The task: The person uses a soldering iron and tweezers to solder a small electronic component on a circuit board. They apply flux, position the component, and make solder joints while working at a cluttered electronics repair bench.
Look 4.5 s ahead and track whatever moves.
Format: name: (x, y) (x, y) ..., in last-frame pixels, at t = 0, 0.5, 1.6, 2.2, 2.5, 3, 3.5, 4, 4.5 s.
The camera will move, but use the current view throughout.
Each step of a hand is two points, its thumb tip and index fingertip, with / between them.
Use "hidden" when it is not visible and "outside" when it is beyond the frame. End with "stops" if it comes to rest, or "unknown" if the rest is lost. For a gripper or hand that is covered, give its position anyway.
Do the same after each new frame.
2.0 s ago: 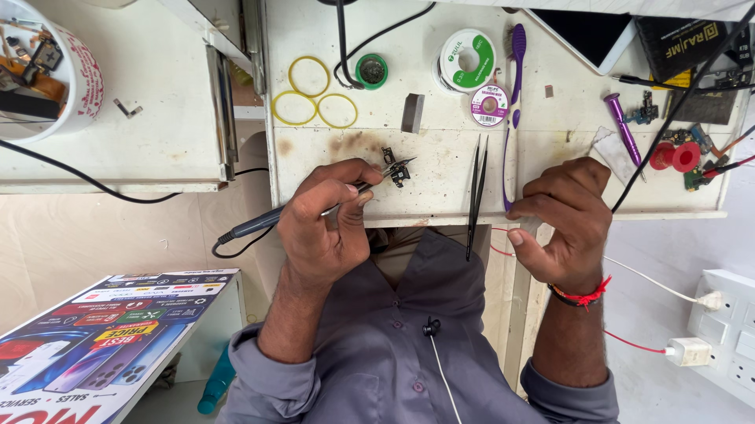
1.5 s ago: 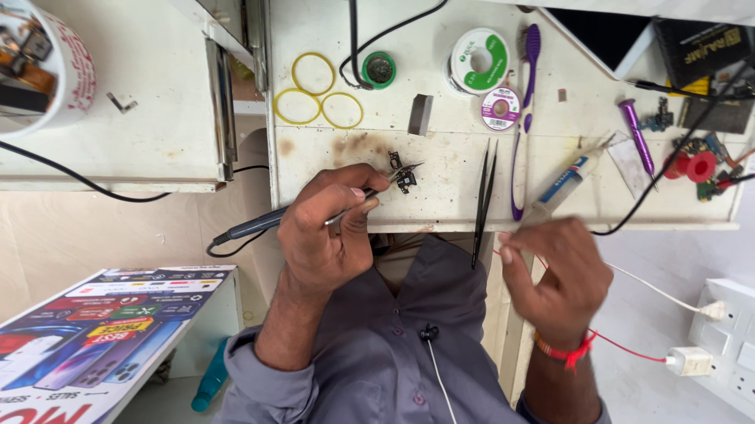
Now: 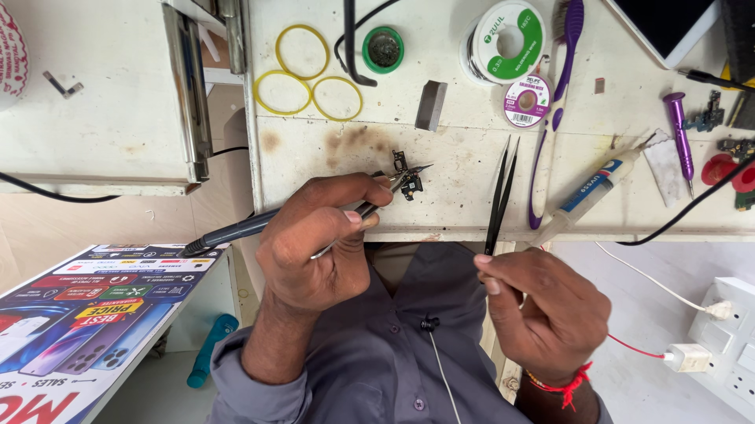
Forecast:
grey-handled soldering iron: (264, 221) (260, 226) (258, 234) (256, 237) (254, 239) (253, 240) (251, 241) (248, 242) (246, 249)
black tweezers: (501, 205) (501, 205) (501, 205) (501, 205) (501, 205) (501, 205) (501, 205) (494, 208) (526, 248)
left hand: (372, 212)/(341, 212) (371, 214)/(337, 214) (373, 216)/(342, 224) (378, 209)/(349, 229) (373, 207)/(351, 233) (378, 209)/(356, 232) (372, 205)/(353, 224) stops
right hand: (487, 266)/(490, 255) (483, 263)/(484, 252) (482, 257)/(482, 249) (497, 266)/(502, 255) (507, 273)/(513, 262) (503, 274)/(509, 262) (494, 278)/(488, 245) (474, 278)/(471, 246) (513, 284)/(537, 282)

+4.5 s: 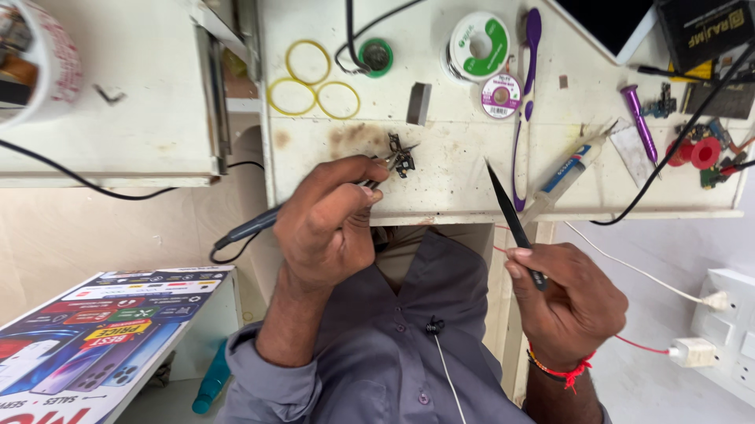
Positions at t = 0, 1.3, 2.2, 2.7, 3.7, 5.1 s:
black tweezers: (516, 225) (528, 156) (501, 171) (488, 181) (496, 163) (492, 163)
left hand: (373, 183)/(358, 190) (387, 188)/(370, 189) (385, 181)/(373, 187) stops
right hand: (506, 256)/(527, 250) (515, 161)/(513, 143) (486, 163)/(483, 152) (469, 172)/(476, 163) (476, 164)/(483, 146) (471, 167)/(479, 166)

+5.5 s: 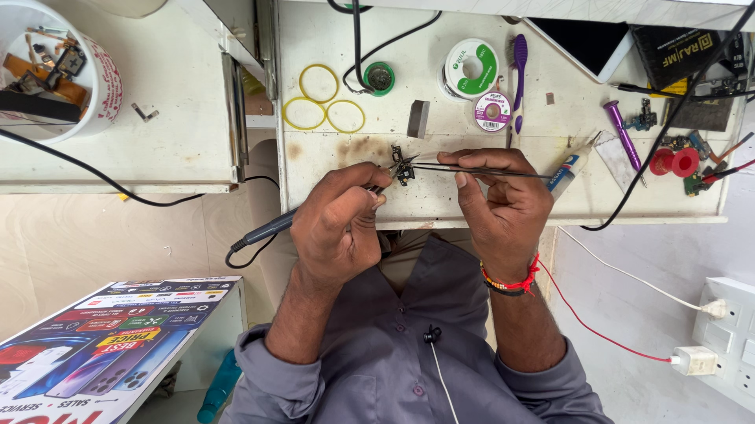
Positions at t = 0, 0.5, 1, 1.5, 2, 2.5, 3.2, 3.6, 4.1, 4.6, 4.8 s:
black tweezers: (484, 171) (486, 168) (481, 144) (481, 147) stops
right hand: (458, 173)/(466, 161) (465, 169)/(469, 161) (459, 149)/(465, 141) (457, 154)/(461, 143) stops

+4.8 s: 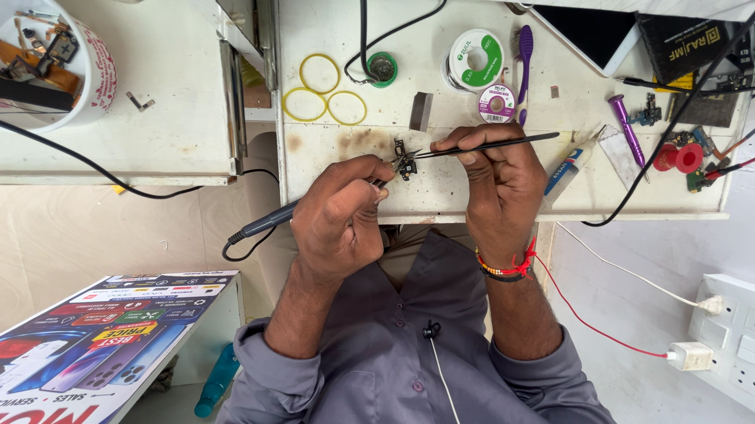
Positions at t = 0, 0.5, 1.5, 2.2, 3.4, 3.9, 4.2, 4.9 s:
grey-handled soldering iron: (283, 213) (283, 214) (284, 213) (283, 214) (281, 231) stops

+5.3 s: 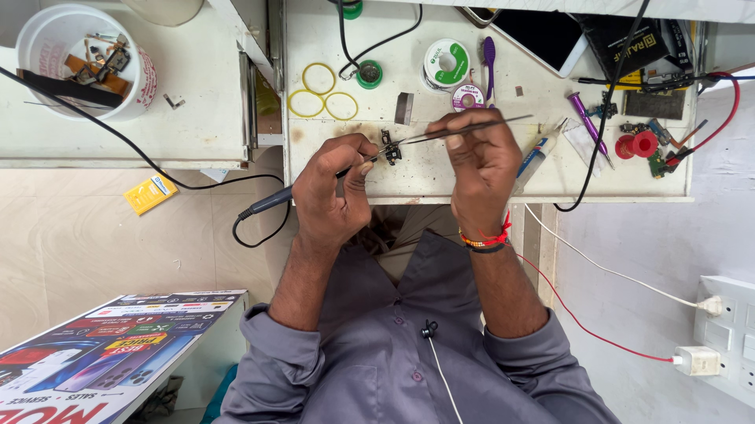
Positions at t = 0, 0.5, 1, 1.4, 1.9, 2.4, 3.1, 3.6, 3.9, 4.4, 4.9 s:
black tweezers: (465, 130) (465, 157) (456, 146) (460, 131) (452, 115) (446, 121) stops
right hand: (447, 133)/(453, 127) (439, 152)/(454, 142) (426, 142)/(435, 133) (435, 129)/(441, 114) (429, 124)/(442, 109) (423, 130)/(435, 117) (418, 135)/(432, 121) (419, 133)/(435, 119) (421, 133)/(434, 123) stops

